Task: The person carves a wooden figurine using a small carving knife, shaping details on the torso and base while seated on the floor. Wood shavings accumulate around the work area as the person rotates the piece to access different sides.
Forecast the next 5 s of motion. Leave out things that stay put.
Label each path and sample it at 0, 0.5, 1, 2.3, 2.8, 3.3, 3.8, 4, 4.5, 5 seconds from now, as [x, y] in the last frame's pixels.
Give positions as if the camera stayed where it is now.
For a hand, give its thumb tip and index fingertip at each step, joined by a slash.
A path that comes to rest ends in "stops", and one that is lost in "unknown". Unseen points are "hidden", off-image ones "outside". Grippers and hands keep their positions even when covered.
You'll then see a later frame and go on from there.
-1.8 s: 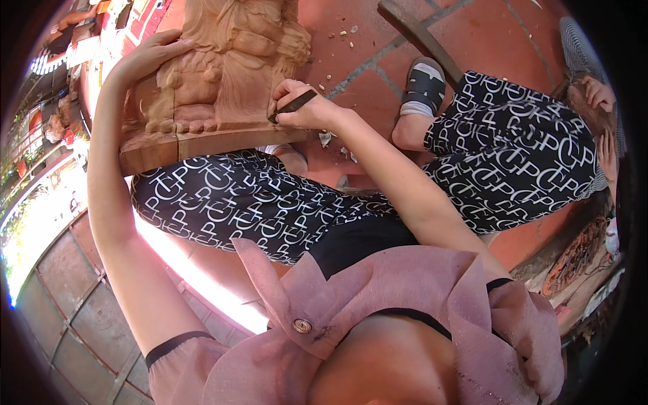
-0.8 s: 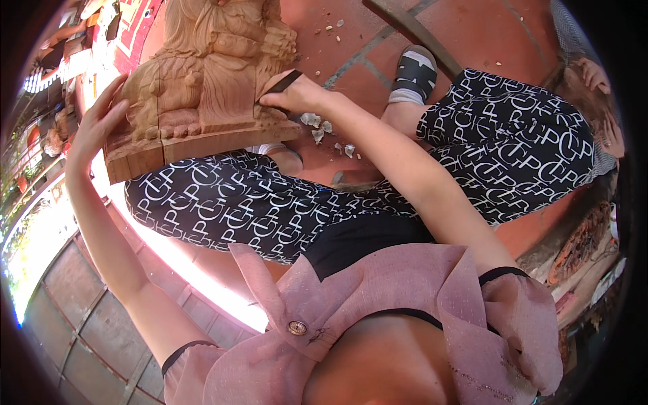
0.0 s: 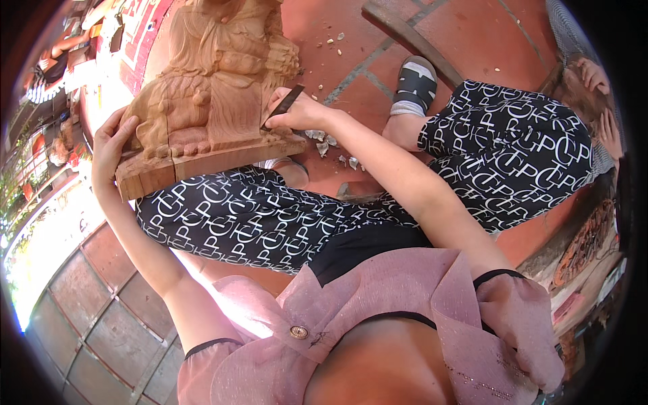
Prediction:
carved wooden figurine: [218, 77] [216, 79] [216, 78] [206, 77] [208, 79] [206, 87] [203, 85] [199, 84] [198, 86] [199, 78]
flat steel carving knife: [283, 105] [286, 95] [280, 109] [224, 117] [226, 110] [214, 110] [213, 112] [222, 83] [224, 93] [231, 92]
right hand: [269, 126]/[271, 115] [270, 122]/[269, 112] [269, 123]/[268, 117] [192, 138]/[195, 135] [192, 130]/[198, 133] [189, 137]/[197, 129] [184, 133]/[189, 129] [190, 104]/[197, 102] [193, 114]/[204, 107] [191, 109]/[191, 115]

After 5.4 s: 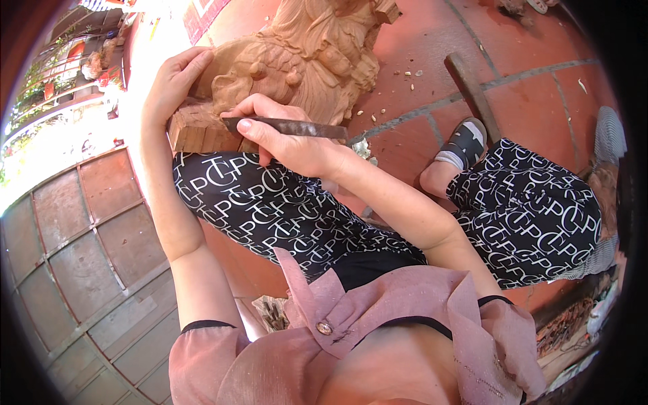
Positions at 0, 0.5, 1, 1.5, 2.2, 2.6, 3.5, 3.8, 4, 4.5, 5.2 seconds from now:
flat steel carving knife: [286, 127] [303, 112] [323, 78] [327, 72] [323, 84] [308, 108] [302, 105] [304, 100] [296, 107] [318, 95] [298, 104]
left hand: [208, 55]/[214, 56] [211, 58]/[215, 59] [212, 69]/[217, 67] unknown
right hand: [243, 123]/[238, 122] [263, 116]/[256, 122] [289, 89]/[285, 101] [294, 86]/[304, 86] [290, 92]/[288, 94] [279, 114]/[277, 111] [271, 107]/[266, 100] [271, 104]/[267, 101] [270, 107]/[267, 106] [280, 98]/[276, 97] [268, 102]/[264, 97]

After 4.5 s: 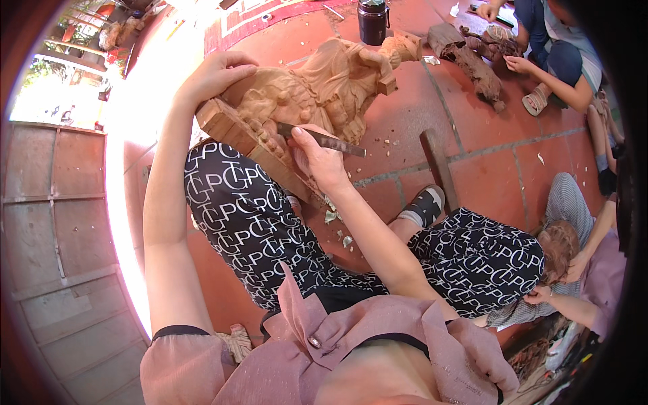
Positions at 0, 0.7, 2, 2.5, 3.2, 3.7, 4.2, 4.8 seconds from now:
flat steel carving knife: [322, 140] [306, 142] [321, 139] [308, 147] [318, 141] [339, 118] [334, 116] [322, 123]
right hand: [292, 132]/[286, 131] [283, 132]/[279, 127] [294, 136]/[288, 132] [282, 145]/[280, 135] [298, 132]/[293, 126] [311, 110]/[312, 103] [303, 110]/[303, 99] [299, 110]/[299, 99]

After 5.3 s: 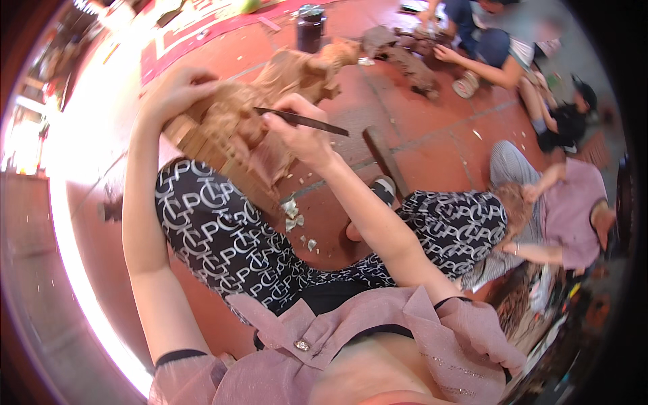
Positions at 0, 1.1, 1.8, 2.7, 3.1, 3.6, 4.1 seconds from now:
carved wooden figurine: [263, 113] [247, 109] [244, 111] stops
flat steel carving knife: [302, 120] [290, 132] [292, 131] [296, 129] [295, 125] [288, 92] [277, 69]
left hand: [212, 87]/[214, 84] [223, 84]/[228, 75] [222, 83]/[226, 76] stops
right hand: [269, 113]/[274, 112] [271, 122]/[265, 117] [271, 123]/[262, 118] [269, 124]/[264, 117] [267, 125]/[261, 117] [254, 111]/[258, 101] [251, 93]/[256, 96]

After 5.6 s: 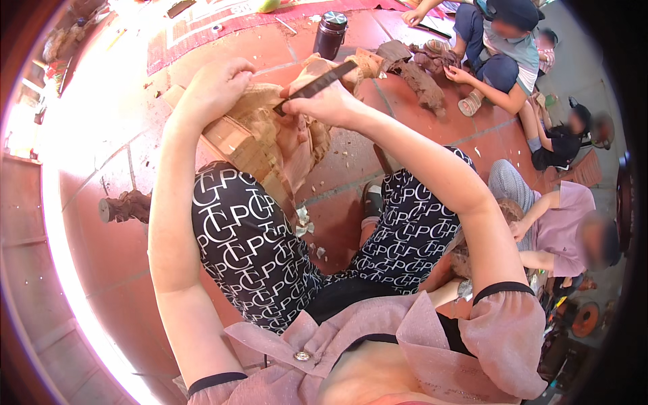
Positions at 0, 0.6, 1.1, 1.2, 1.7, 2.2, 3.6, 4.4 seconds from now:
carved wooden figurine: [278, 116] [296, 120] [299, 122] [299, 121] [296, 122] [288, 126] stops
flat steel carving knife: [316, 86] [382, 28] [379, 33] [384, 35] [393, 38] [380, 82] [342, 116] [336, 128]
left hand: [244, 76]/[248, 70] [245, 108]/[241, 92] [238, 105]/[245, 91] [236, 106]/[245, 90] [249, 99]/[240, 92] [245, 91]/[238, 89] [228, 98]/[225, 93] [319, 85]/[320, 64]
right hand: [288, 106]/[289, 98] [344, 23]/[340, 34] [350, 54]/[348, 25] [354, 55]/[351, 29] [359, 38]/[361, 49] [359, 69]/[361, 72] [330, 100]/[330, 105] [331, 110]/[327, 114]

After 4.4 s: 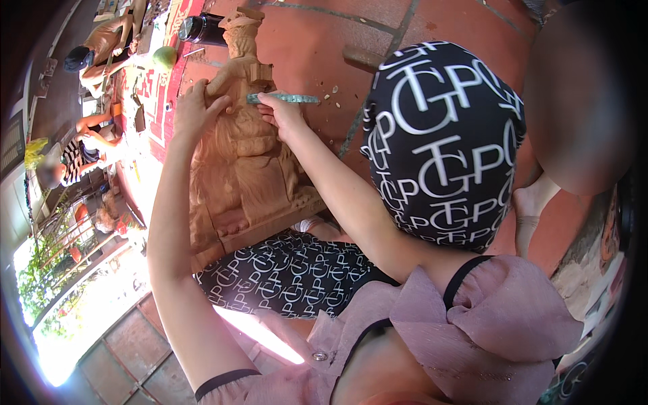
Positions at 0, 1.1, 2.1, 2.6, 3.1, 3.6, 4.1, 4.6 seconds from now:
carved wooden figurine: [243, 152] [244, 148] [244, 145] [236, 142] [241, 138] [241, 141] [242, 145] [242, 152]
flat steel carving knife: [283, 98] [282, 91] [291, 52] [291, 45] [302, 46] [281, 42] [279, 27] [290, 26]
left hand: [222, 99]/[206, 83] [211, 113]/[192, 96] [219, 109]/[195, 93] [219, 107]/[195, 88] [219, 106]/[197, 86] [219, 107]/[197, 88] [225, 103]/[202, 84] [231, 104]/[208, 84]
right hand: [259, 94]/[263, 98] [259, 95]/[268, 94] [273, 62]/[268, 65] [271, 57]/[266, 56] [277, 52]/[281, 53] [263, 59]/[270, 58] [264, 47]/[273, 43] [268, 47]/[282, 47]

